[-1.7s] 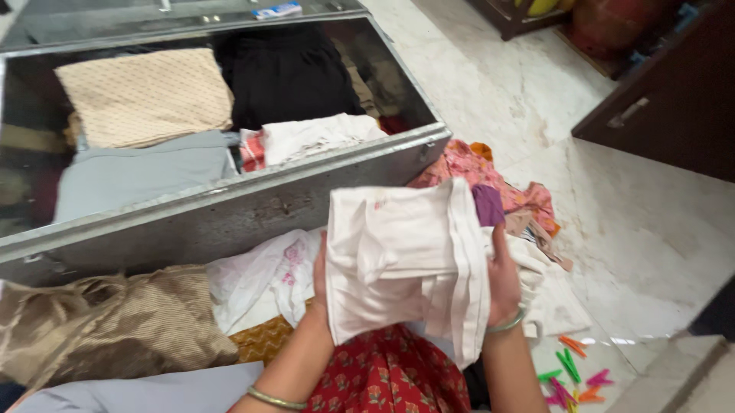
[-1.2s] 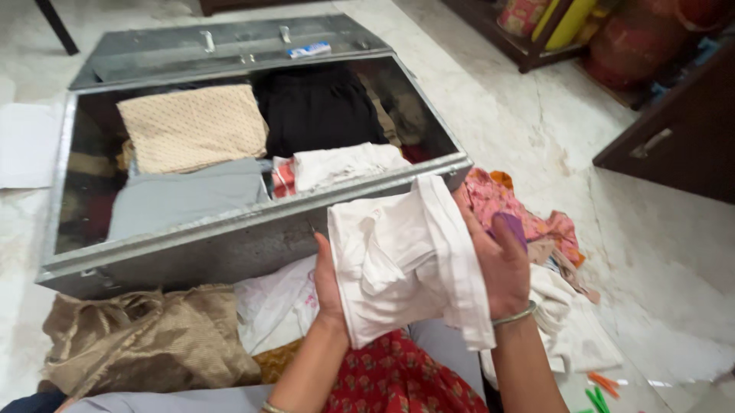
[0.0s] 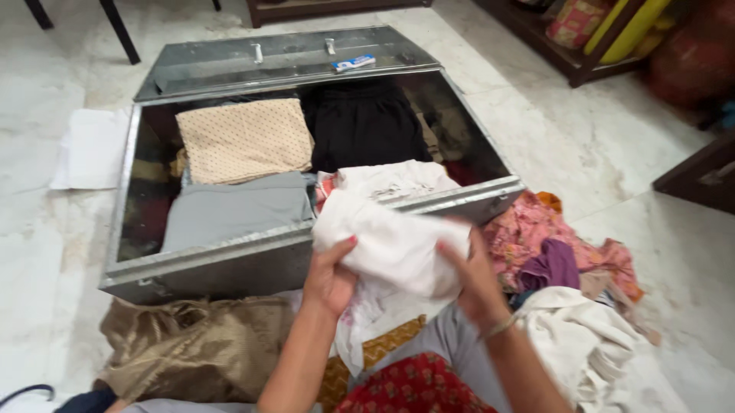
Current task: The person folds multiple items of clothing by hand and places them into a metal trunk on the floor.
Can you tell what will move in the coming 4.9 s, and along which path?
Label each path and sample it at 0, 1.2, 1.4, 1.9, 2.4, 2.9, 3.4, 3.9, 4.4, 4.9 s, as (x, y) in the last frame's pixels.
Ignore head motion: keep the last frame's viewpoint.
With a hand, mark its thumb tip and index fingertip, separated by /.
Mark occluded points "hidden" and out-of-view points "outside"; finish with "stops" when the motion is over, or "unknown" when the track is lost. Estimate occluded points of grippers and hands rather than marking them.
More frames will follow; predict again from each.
small folded white garment: (394, 245) (393, 187) stops
golden-brown satin cloth: (197, 348) (197, 348) (197, 348) (197, 348) (197, 348) (298, 323) (272, 351) (335, 320) (290, 372) (290, 372)
navy underwear with pale waistband: (86, 402) (86, 402) (86, 402) (86, 402) (86, 402) (86, 402) (86, 402) (166, 352) (224, 345) (221, 362)
peach cloth with strings: hidden hidden hidden hidden outside outside outside (215, 372) (256, 374) (221, 370)
left hand: (353, 238)/(341, 205) (384, 225)/(376, 185) (383, 223)/(376, 187) (359, 218)/(345, 215) (279, 334)/(258, 288) (317, 301)/(312, 287) (215, 351)/(204, 318) (214, 368)/(201, 349) (240, 359)/(227, 325) (319, 375)/(318, 356)
right hand: (438, 244)/(446, 217) (403, 214)/(392, 174) (401, 213)/(391, 173) (387, 196)/(391, 191) (400, 195)/(403, 181) (373, 215)/(378, 195) (314, 376)/(280, 335) (394, 289)/(396, 289) (300, 349)/(289, 328) (284, 320)/(278, 333)

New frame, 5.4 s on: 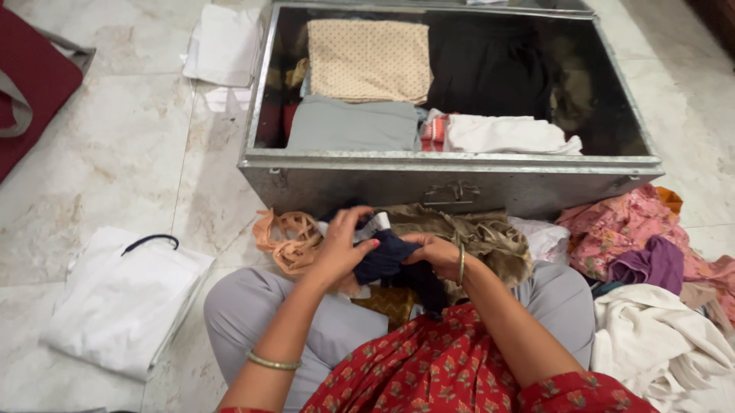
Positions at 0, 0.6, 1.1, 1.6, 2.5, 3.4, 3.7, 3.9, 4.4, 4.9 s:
navy underwear with pale waistband: (388, 259) (433, 288) (522, 250) (511, 224) (621, 202) (619, 263) (555, 227) (539, 223) (548, 209) (506, 243)
left hand: (373, 237)/(369, 216) (440, 239)/(433, 219) (380, 114)/(374, 135) (384, 122)/(372, 104) (351, 100)/(341, 73) (536, 115)/(511, 108) (538, 117)/(503, 95) (484, 185)/(466, 141) (419, 245)/(419, 228) (415, 225)/(459, 225)
right hand: (404, 262)/(388, 250) (449, 241)/(446, 227) (574, 178)/(570, 170) (615, 151)/(626, 138) outside (562, 84)/(533, 80) (527, 146)/(530, 117) (529, 118)/(530, 91) (620, 113)/(615, 118) (632, 153)/(608, 146)

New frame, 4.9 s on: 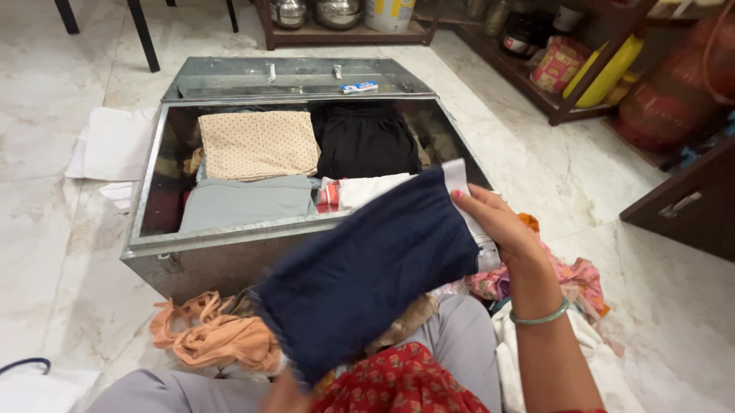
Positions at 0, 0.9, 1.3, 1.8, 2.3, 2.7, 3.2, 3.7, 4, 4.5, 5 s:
navy underwear with pale waistband: (367, 273) (357, 286) (325, 266) (391, 224) (370, 186) (374, 188) (368, 194) (358, 190) (373, 192) stops
peach cloth with strings: (218, 335) (218, 335) (218, 335) (218, 335) (218, 335) (218, 335) (218, 335) (218, 335) (218, 335) (184, 334) (247, 313)
left hand: (313, 278)/(354, 271) (306, 277)/(331, 257) (277, 267)/(310, 243) (368, 244)/(342, 201) (360, 208)/(353, 190) (363, 217)/(348, 189) (378, 225)/(366, 186) (360, 211)/(353, 193) (268, 256)/(273, 223) (196, 341)/(202, 325) (209, 320)/(203, 290)
right hand: (458, 192)/(446, 189) (375, 255)/(372, 232) (379, 266)/(379, 247) (411, 224)/(433, 179) (390, 180)/(392, 155) (399, 184)/(390, 177) (369, 204)/(377, 180) (371, 208)/(377, 179) (379, 183)/(386, 170) (233, 355)/(220, 304) (301, 294)/(303, 301)

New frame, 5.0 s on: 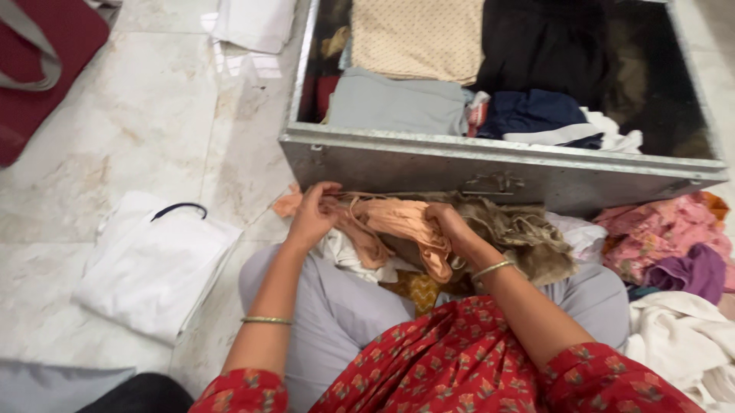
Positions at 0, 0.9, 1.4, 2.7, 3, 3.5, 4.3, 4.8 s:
peach cloth with strings: (390, 225) (429, 188) (454, 219) (481, 222) (484, 195) (495, 193) (504, 222) (567, 151)
left hand: (342, 216)/(340, 186) (418, 166)/(425, 161) (431, 191)/(432, 182) (459, 214)/(464, 209) (474, 192)/(480, 191) (480, 192)/(480, 185) (482, 220)/(481, 192) (553, 156)/(549, 130)
right hand: (426, 214)/(426, 220) (459, 208)/(429, 209) (505, 227)/(496, 221) (524, 226)/(507, 192) (505, 199)/(497, 186) (515, 200)/(505, 192) (531, 212)/(535, 202) (580, 185)/(602, 143)

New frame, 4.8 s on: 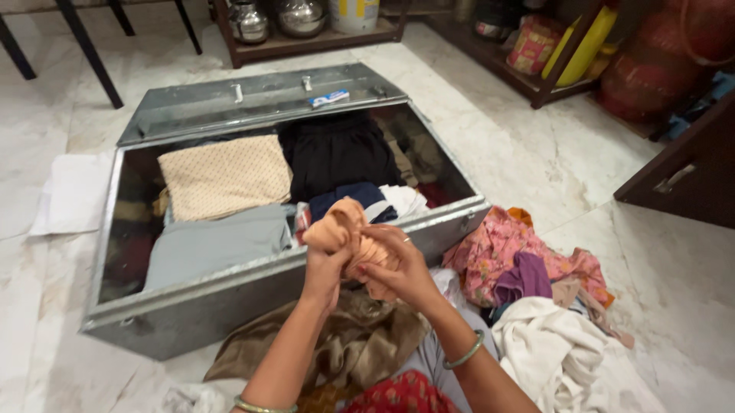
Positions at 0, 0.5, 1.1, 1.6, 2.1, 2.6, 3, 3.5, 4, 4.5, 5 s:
peach cloth with strings: (350, 241) (330, 299) (416, 133) hidden hidden hidden hidden hidden hidden hidden hidden
large thin white garment: (195, 399) (195, 399) (195, 399) (195, 399) (195, 399) (195, 399) (214, 410) (242, 381) (274, 357) (280, 366) (274, 355)
left hand: (351, 245)/(341, 224) (312, 214)/(318, 221) (387, 216)/(383, 196) (402, 224)/(391, 207) (381, 212)/(367, 188) (184, 395)/(199, 362) (202, 380)/(202, 369) (243, 369)/(236, 333) (256, 290)/(263, 293) (273, 300)/(272, 299) (254, 309)/(236, 303)
right hand: (361, 268)/(362, 230) (340, 287)/(329, 289) (422, 152)/(424, 131) (426, 202)/(429, 197) (372, 187)/(368, 177) (267, 349)/(246, 341) (258, 377)/(250, 365) (278, 309)/(270, 311) (344, 290)/(316, 270) (339, 273)/(331, 244) (336, 223)/(332, 226)

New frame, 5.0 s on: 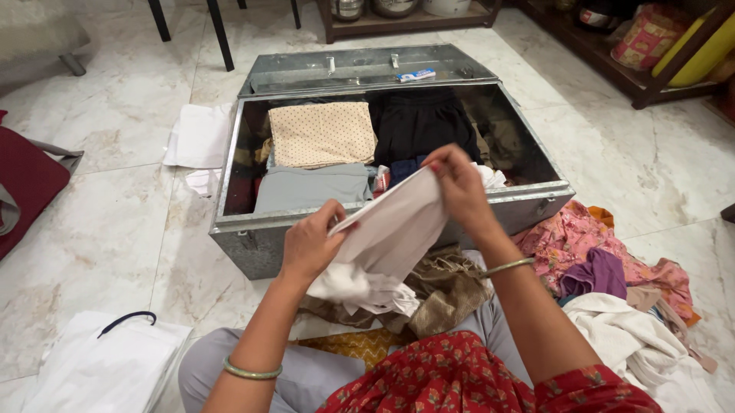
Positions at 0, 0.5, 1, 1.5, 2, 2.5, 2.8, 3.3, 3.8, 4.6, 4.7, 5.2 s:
large thin white garment: (379, 250) (467, 196) (419, 221) (494, 313) (463, 322) (454, 321) (471, 311) (489, 313) (489, 245) (453, 318) (445, 317) (449, 308)
left hand: (352, 231)/(338, 224) (297, 218)/(297, 205) (263, 186)/(262, 174) (278, 359)/(281, 353) (320, 312)/(313, 311) (332, 319)/(330, 302) (409, 301)/(413, 290) (413, 315)/(411, 289) (370, 242)/(369, 237) (377, 331)/(367, 307) (365, 355)/(362, 318) (351, 306)/(350, 296)
right hand: (430, 167)/(426, 169) (629, 73)/(618, 80) (623, 117)/(620, 98) outside (551, 289)/(548, 278) (539, 280)/(543, 275) (553, 266)/(553, 268) (639, 284)/(658, 277) (661, 243)/(682, 246) (493, 282)/(499, 270) (478, 286)/(485, 273) (510, 280)/(512, 269)

